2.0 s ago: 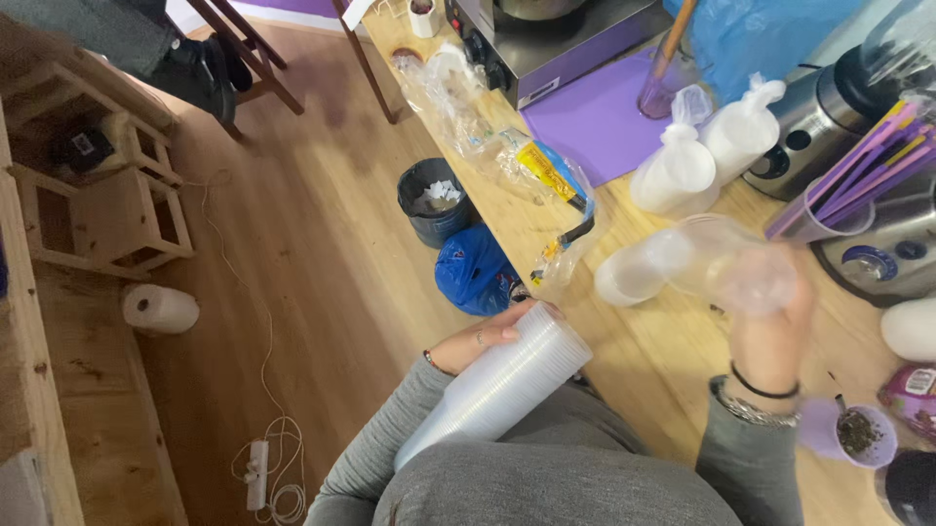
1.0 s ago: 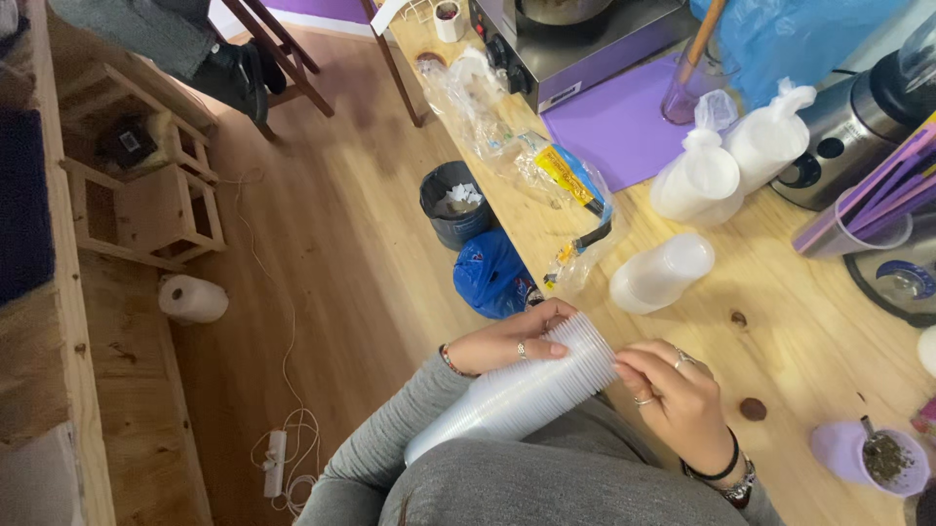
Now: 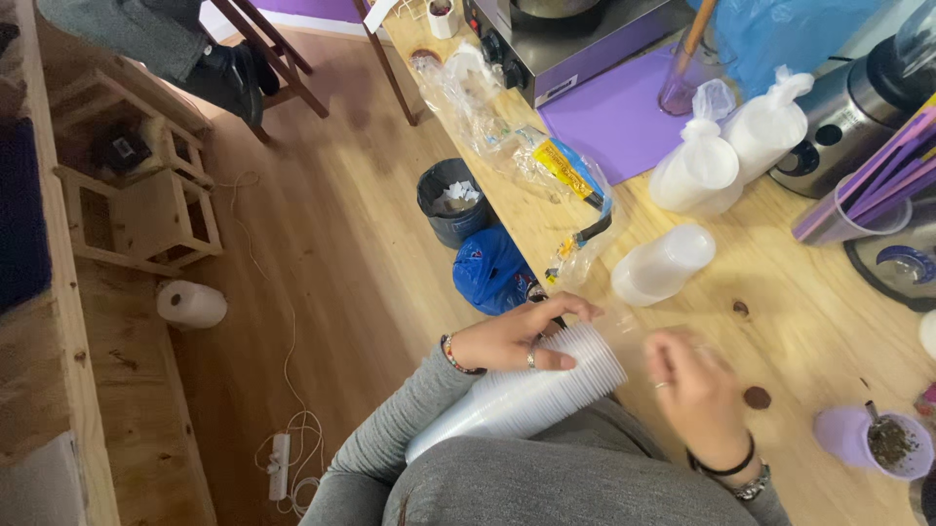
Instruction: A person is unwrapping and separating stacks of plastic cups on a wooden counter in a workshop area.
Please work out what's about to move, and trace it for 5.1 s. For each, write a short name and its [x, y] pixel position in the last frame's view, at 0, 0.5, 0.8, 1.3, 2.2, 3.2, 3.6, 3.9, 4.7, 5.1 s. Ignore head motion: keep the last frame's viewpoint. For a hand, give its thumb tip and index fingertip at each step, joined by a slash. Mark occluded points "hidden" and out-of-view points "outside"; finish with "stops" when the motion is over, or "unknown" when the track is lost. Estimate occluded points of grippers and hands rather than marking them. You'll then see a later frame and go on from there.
long stack of clear plastic cups: [522, 392] [519, 380] [516, 381] [506, 389] [602, 323] [690, 326] stops
short stack of clear plastic cups: [663, 264] [663, 264] [663, 264] [662, 264] [796, 285] [786, 289] [653, 330] [565, 291] [594, 300] [591, 328]
clear plastic sleeve with yellow and blue label: [538, 161] [538, 161] [538, 161] [538, 161] [538, 161] [524, 171] [499, 182] [498, 211] [581, 256] [576, 247]
single clear plastic cup: [611, 345] [722, 250] [679, 255] hidden hidden hidden hidden hidden hidden hidden
left hand: [572, 373]/[590, 329] [545, 346]/[579, 309] [519, 368]/[557, 324] [514, 385]/[557, 335] [631, 305]/[621, 274] [557, 261]/[549, 242] [513, 263]/[514, 276] [555, 308]/[546, 319] [557, 319]/[554, 318] [574, 214]/[570, 233]
right hand: [662, 360]/[650, 358] [734, 275]/[738, 270] [700, 282]/[689, 290] [634, 288]/[730, 236] [711, 317]/[786, 297] [821, 368]/[751, 295] [684, 374]/[669, 323] [596, 305]/[587, 282] [623, 339]/[621, 294] [632, 395]/[631, 310]

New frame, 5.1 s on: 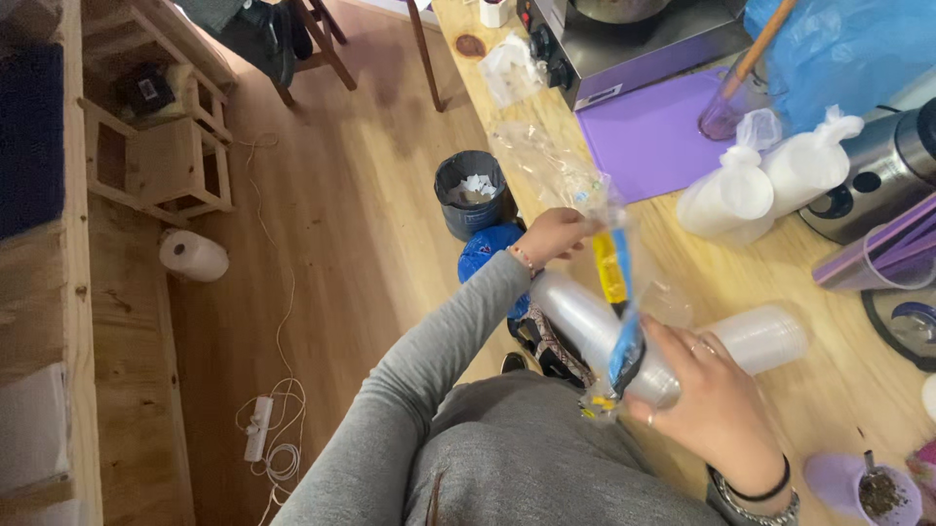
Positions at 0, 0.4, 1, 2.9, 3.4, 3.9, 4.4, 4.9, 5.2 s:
short stack of clear plastic cups: [604, 338] [684, 372] [680, 373] [604, 429] [581, 456] [561, 482] [530, 400] [508, 370] [503, 328]
clear plastic sleeve with yellow and blue label: [603, 256] [623, 246] [600, 271] hidden hidden hidden [636, 235] stops
single clear plastic cup: hidden hidden hidden [547, 257] [547, 257] [535, 229] [497, 325] [489, 284] [491, 261]
left hand: [603, 222]/[594, 241] [587, 195]/[618, 187] [574, 312]/[576, 280] [443, 277]/[443, 317] [537, 269]/[530, 248] [524, 239]/[537, 240] [492, 298]/[519, 298] [457, 255]/[514, 282] [490, 314]/[531, 314]
right hand: [635, 410]/[647, 326] [682, 422]/[723, 352] [715, 417]/[718, 374] [562, 468]/[627, 443] unknown

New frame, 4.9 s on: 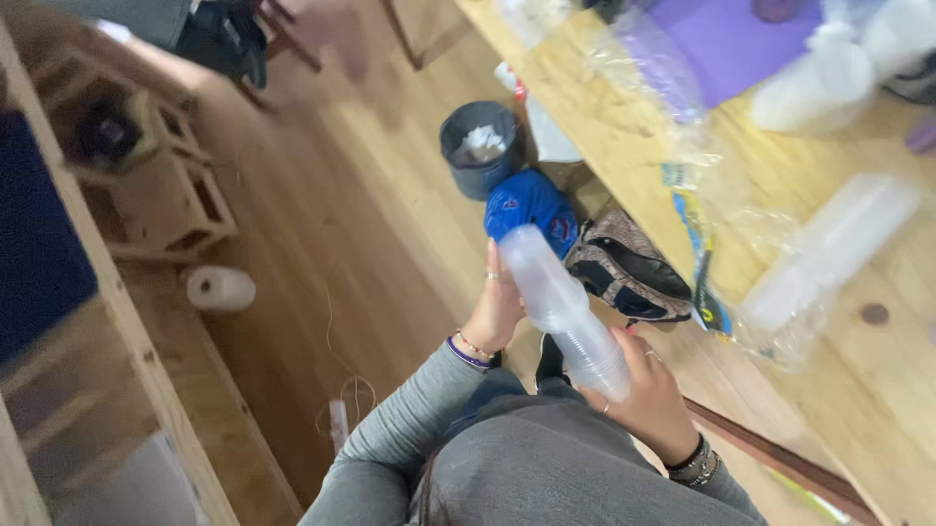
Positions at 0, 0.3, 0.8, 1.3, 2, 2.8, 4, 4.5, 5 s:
short stack of clear plastic cups: [576, 329] [575, 296] [639, 298] [654, 262] [690, 234] [750, 297] [766, 219] [688, 229] [735, 218]
clear plastic sleeve with yellow and blue label: [702, 197] [702, 197] [702, 197] [702, 197] [702, 197] [702, 197] [653, 127] [674, 109] [636, 113]
single clear plastic cup: [532, 264] [544, 246] hidden hidden hidden hidden hidden hidden hidden
left hand: [489, 253]/[542, 252] [572, 290]/[595, 273] [657, 315]/[662, 284] [685, 272]/[648, 246] [694, 268]/[679, 227] [665, 241]/[661, 233] [632, 159]/[649, 124] [642, 194]/[693, 141] [616, 158]/[627, 141]
right hand: [586, 396]/[612, 335] [583, 362]/[638, 311] [644, 366]/[685, 291] [658, 342]/[671, 244] [764, 218]/[733, 189] [851, 301]/[816, 287] [865, 275]/[848, 261] [775, 263]/[742, 253] [810, 251]/[792, 247]

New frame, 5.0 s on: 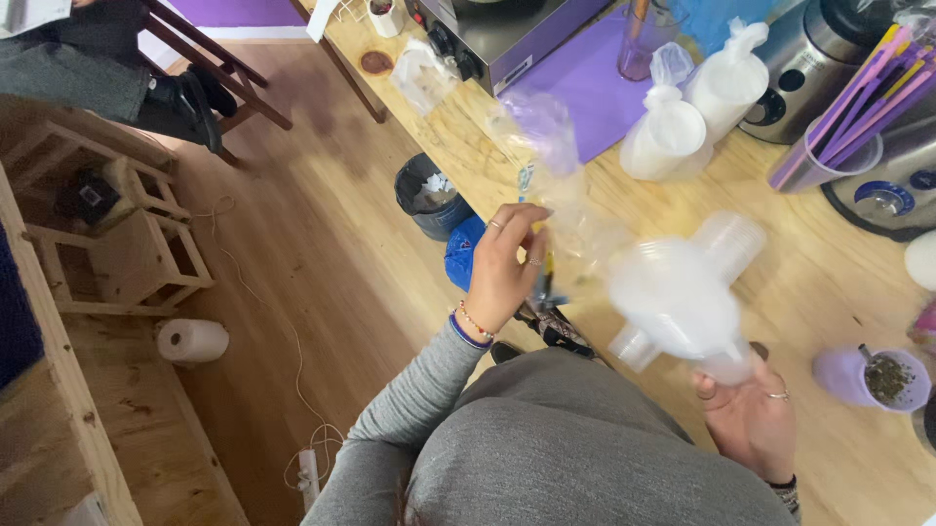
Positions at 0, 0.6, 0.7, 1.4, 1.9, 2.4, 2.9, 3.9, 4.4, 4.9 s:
short stack of clear plastic cups: [682, 307] [719, 320] [715, 319] [678, 344] [565, 361] [532, 338] [589, 328] [633, 283] [606, 255] [560, 247]
clear plastic sleeve with yellow and blue label: [559, 197] [604, 165] [602, 166] [592, 170] [617, 219] [593, 228] [568, 225] [626, 208] [621, 222] [603, 277]
left hand: [540, 237]/[551, 222] [533, 207]/[516, 202] [539, 207]/[525, 213] [551, 204]/[557, 154] [558, 268]/[606, 213] [545, 280]/[577, 214] [516, 240]/[528, 267] [582, 274]/[657, 268] [635, 342]/[671, 312] [628, 369]/[671, 357]
right hand: [751, 359]/[734, 350] [754, 417]/[699, 362] [738, 419]/[691, 354] [696, 435]/[684, 359] [619, 371]/[594, 311] [599, 348]/[553, 291] [633, 371]/[617, 296] [641, 347]/[665, 307] [658, 324]/[648, 317] [588, 311]/[577, 312]

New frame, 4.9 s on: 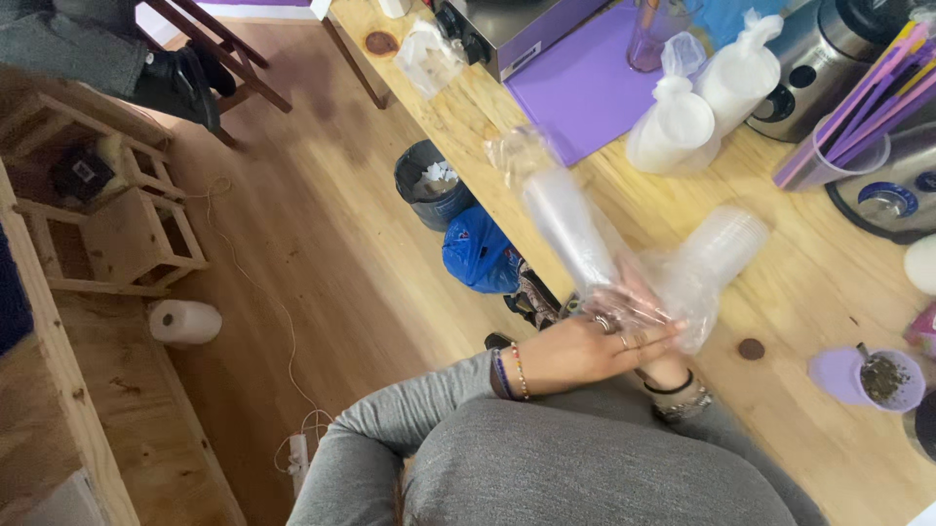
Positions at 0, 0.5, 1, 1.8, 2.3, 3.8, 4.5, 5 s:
long stack of clear plastic cups: [703, 266] [703, 266] [703, 266] [687, 292] [566, 352] [559, 354] [571, 352] [580, 358]
short stack of clear plastic cups: [569, 231] [535, 155] [528, 126] stops
clear plastic sleeve with yellow and blue label: [611, 263] [577, 207] [585, 193] stops
left hand: [632, 357]/[677, 345] [593, 334]/[618, 306] [560, 249]/[568, 222] [632, 363]/[652, 257] [567, 382]/[571, 331] [558, 353]/[567, 312] [580, 356]/[596, 305] [576, 364]/[595, 325]
right hand: [592, 298]/[581, 299] [550, 273]/[554, 280] [713, 336]/[689, 284] [628, 350]/[667, 287] [638, 336]/[637, 295] [584, 379]/[594, 380] [599, 375]/[608, 382] [602, 390]/[616, 393]

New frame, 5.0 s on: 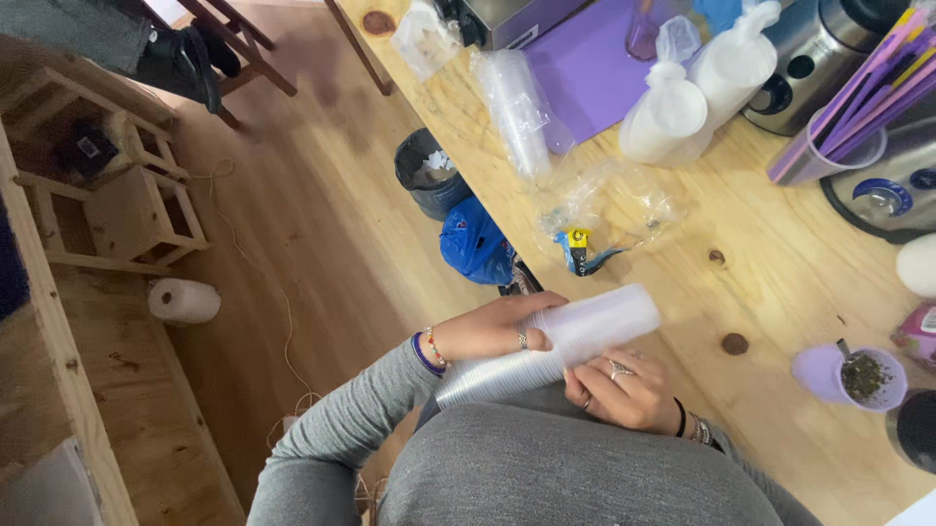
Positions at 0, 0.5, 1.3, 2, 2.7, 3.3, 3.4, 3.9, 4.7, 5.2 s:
long stack of clear plastic cups: [550, 346] [550, 343] [546, 338] [556, 359] [539, 361] [545, 326] [560, 300] [623, 321] [619, 324] [641, 295]
left hand: [547, 352]/[571, 316] [545, 338]/[571, 317] [538, 331]/[573, 302] [561, 384]/[579, 342] [573, 376]/[559, 308] [552, 349]/[556, 295] [565, 319]/[569, 268] [584, 235]/[592, 209] [595, 233]/[580, 192] [641, 299]/[602, 238]
right hand: [569, 378]/[585, 383] [575, 370]/[595, 373] [574, 376]/[580, 372] [639, 374]/[632, 323] [589, 334]/[585, 321] [646, 311]/[672, 285] [649, 319]/[658, 291] [614, 328]/[605, 281] [626, 347]/[621, 307] [650, 306]/[645, 273]

